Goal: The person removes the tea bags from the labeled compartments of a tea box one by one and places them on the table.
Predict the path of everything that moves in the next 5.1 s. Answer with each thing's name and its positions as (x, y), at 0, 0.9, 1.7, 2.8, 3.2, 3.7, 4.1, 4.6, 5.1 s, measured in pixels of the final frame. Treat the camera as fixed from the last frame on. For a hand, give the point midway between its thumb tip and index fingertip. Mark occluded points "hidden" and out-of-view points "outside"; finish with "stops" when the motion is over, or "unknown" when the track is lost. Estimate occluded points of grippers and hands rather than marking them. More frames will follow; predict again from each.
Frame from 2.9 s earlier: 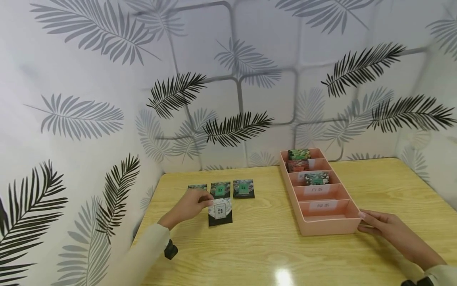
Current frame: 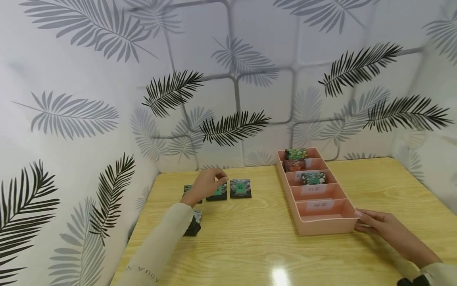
teal and black tea bag: (313, 180) (313, 180) (313, 180) (322, 181) (319, 178) (309, 171) (302, 169) (287, 175) (270, 181)
left hand: (229, 176) (282, 169) (298, 175) (311, 177) (308, 168) (297, 162) (290, 161) (275, 165) (259, 170)

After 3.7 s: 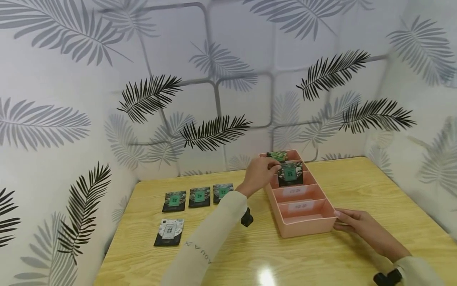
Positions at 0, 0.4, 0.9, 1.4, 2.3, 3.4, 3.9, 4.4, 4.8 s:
teal and black tea bag: (290, 173) (283, 172) (269, 178) (252, 185) (223, 200) (199, 222) (197, 225) stops
left hand: (278, 164) (271, 163) (257, 169) (242, 174) (215, 189) (195, 205) stops

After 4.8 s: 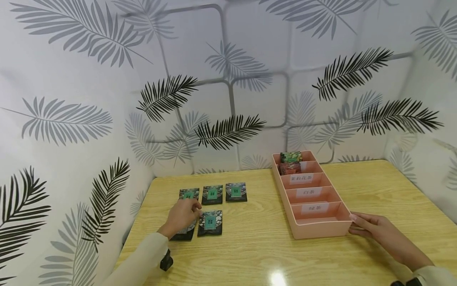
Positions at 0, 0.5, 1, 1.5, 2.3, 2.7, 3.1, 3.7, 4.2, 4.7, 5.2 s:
left hand: (205, 205) (209, 199) (225, 187) (248, 177) (276, 166) (283, 165) (283, 166) (282, 168) (285, 168) (285, 168) (283, 163)

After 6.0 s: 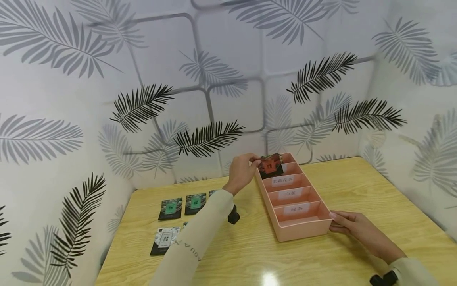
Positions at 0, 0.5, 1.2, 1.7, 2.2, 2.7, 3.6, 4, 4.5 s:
red and black tea bag: (270, 166) (266, 170) (252, 182) (241, 195) (231, 208) (225, 219) (221, 226) (221, 228) (229, 231)
left hand: (260, 159) (255, 162) (242, 171) (233, 182) (224, 194) (220, 204) (217, 210) stops

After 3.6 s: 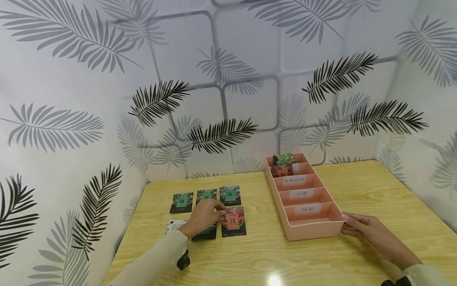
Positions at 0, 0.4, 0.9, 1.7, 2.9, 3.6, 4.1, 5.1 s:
left hand: (228, 206) (228, 207) (227, 207) (240, 189) (273, 167) (277, 169) (281, 170) (269, 157)

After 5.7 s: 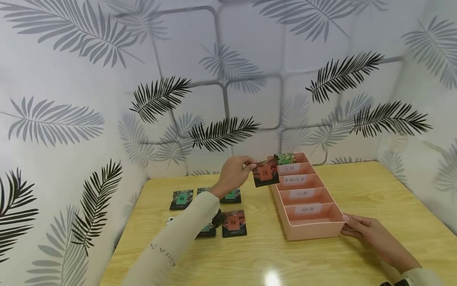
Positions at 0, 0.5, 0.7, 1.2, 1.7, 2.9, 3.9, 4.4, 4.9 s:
red and black tea bag: (266, 172) (247, 194) (239, 203) (221, 223) (200, 244) (172, 264) stops
left hand: (255, 163) (239, 181) (231, 189) (214, 205) (197, 222) (175, 239) (172, 238) (189, 216) (217, 194)

